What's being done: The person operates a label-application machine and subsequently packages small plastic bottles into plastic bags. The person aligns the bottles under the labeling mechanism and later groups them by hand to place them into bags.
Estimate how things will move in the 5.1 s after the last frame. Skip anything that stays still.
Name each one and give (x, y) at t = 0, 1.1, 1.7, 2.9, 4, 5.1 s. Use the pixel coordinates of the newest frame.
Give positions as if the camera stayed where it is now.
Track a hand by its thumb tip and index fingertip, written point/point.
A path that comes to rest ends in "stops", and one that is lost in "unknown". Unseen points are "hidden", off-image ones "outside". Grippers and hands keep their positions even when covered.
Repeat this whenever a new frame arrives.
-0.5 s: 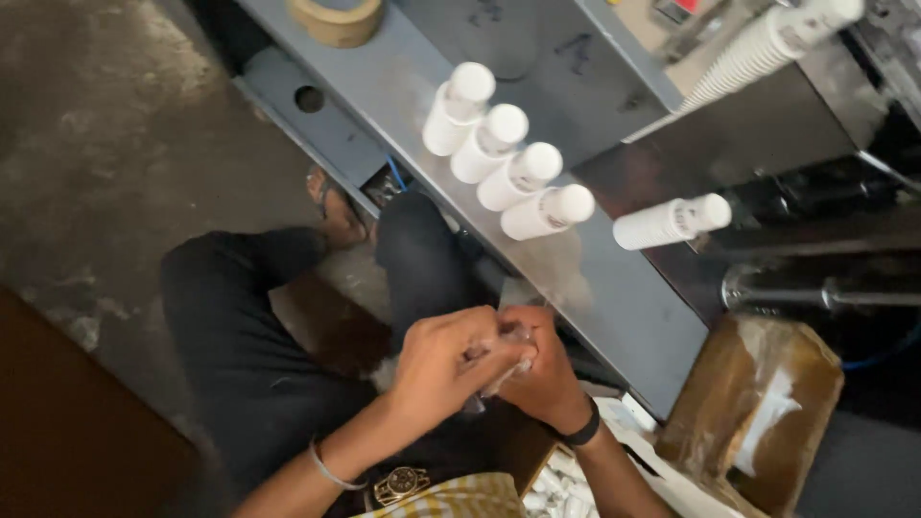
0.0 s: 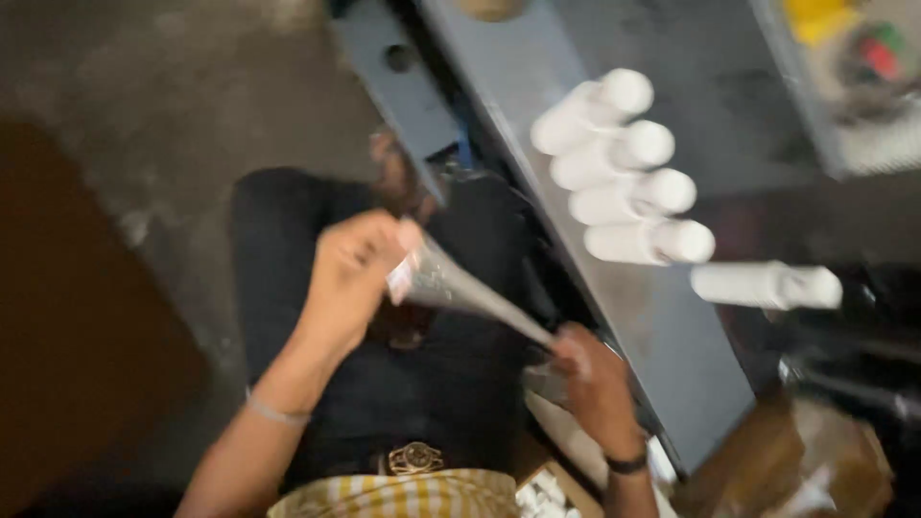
stack of white paper cups: (648, 240) hidden (636, 364) (556, 365) hidden hidden
stack of white paper cups: (633, 196) (633, 196) (633, 196) (633, 196) (633, 196) (592, 355)
clear plastic bag: (458, 288) (697, 260) (537, 398) (564, 371) hidden hidden
clear plastic bag: hidden hidden hidden hidden (520, 287) (477, 412)
left hand: (432, 256)/(420, 284) (625, 308)/(648, 290) (570, 371)/(570, 335) (558, 376)/(549, 372) (528, 344)/(533, 346) (535, 326)/(526, 302)
right hand: (561, 356)/(562, 346) (695, 298)/(708, 265) (525, 378)/(525, 367) (526, 387)/(562, 320) (528, 366)/(526, 360) (497, 374)/(500, 365)

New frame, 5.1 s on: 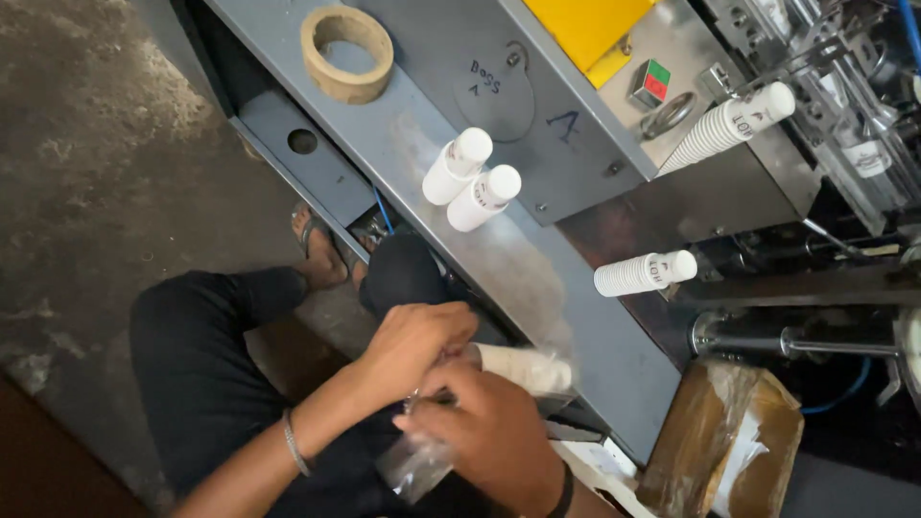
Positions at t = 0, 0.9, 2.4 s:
clear plastic bag: hidden (533, 384) (537, 175)
left hand: (464, 356)/(452, 336) (483, 392)/(496, 394) (475, 261)/(491, 241)
right hand: (429, 411)/(429, 402) (497, 409)/(520, 336) (538, 227)/(545, 200)

